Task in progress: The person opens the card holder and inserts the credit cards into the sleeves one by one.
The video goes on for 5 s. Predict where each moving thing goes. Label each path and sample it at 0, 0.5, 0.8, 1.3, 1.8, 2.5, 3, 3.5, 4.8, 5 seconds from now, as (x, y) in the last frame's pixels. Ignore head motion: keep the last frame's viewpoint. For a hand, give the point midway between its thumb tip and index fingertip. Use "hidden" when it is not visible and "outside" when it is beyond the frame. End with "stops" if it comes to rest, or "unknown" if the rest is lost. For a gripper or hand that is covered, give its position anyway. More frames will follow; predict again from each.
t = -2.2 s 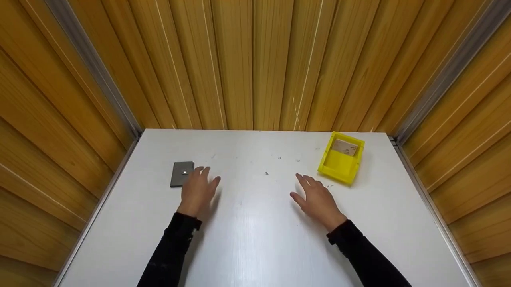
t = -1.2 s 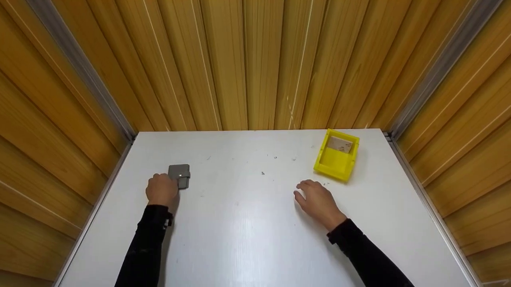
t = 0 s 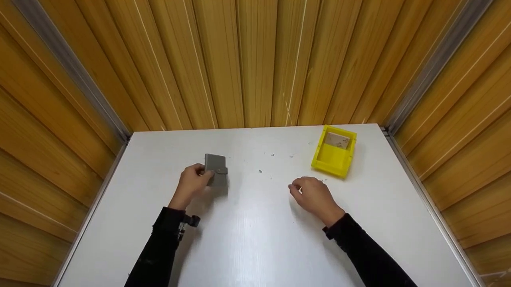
grey card holder: (216, 170) (253, 174) (262, 178) (265, 182) (265, 184) (267, 183) (264, 182) (263, 183) (268, 188) (269, 189)
left hand: (214, 173) (250, 179) (261, 184) (266, 190) (268, 191) (267, 188) (265, 187) (262, 189) (266, 192) (268, 193)
right hand: (295, 190) (278, 184) (274, 187) (273, 190) (278, 193) (278, 190) (280, 187) (290, 187) (285, 180) (285, 181)

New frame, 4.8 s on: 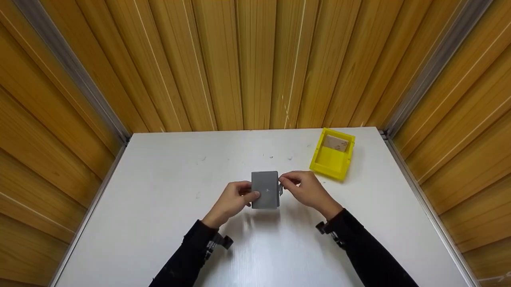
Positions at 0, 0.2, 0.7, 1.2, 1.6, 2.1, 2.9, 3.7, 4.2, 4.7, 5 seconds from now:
grey card holder: (265, 190) (266, 191) (268, 193) (269, 194) (268, 195) (273, 196) (271, 201) (265, 202) (262, 205) stops
left hand: (264, 194) (265, 195) (266, 196) (266, 196) (265, 196) (261, 192) (253, 195) (253, 198) stops
right hand: (283, 183) (282, 183) (282, 189) (282, 190) (281, 192) (283, 192) (285, 196) (284, 197) stops

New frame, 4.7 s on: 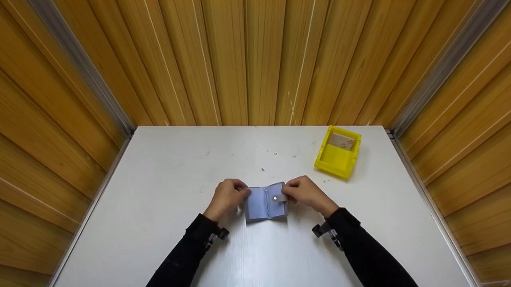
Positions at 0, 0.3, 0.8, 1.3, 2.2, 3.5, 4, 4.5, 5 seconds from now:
right hand: (288, 196) (289, 197) (292, 201) (293, 202) (288, 194) (291, 198) (284, 192) (275, 189) (265, 192)

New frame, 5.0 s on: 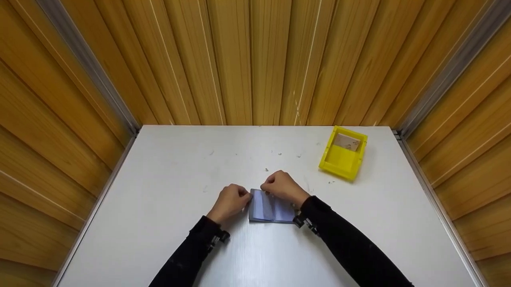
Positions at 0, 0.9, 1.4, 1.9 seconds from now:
right hand: (269, 193) (264, 197) (267, 197) (293, 183)

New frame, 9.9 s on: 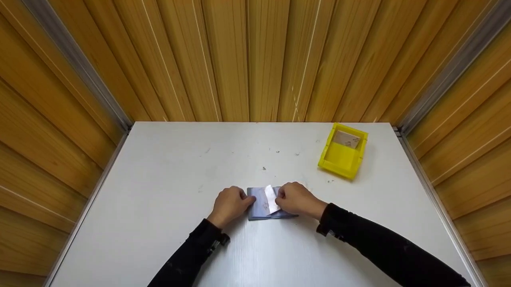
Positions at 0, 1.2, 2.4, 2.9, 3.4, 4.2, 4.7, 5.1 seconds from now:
right hand: (285, 206) (279, 209) (288, 191) (293, 195) (295, 193) (292, 192) stops

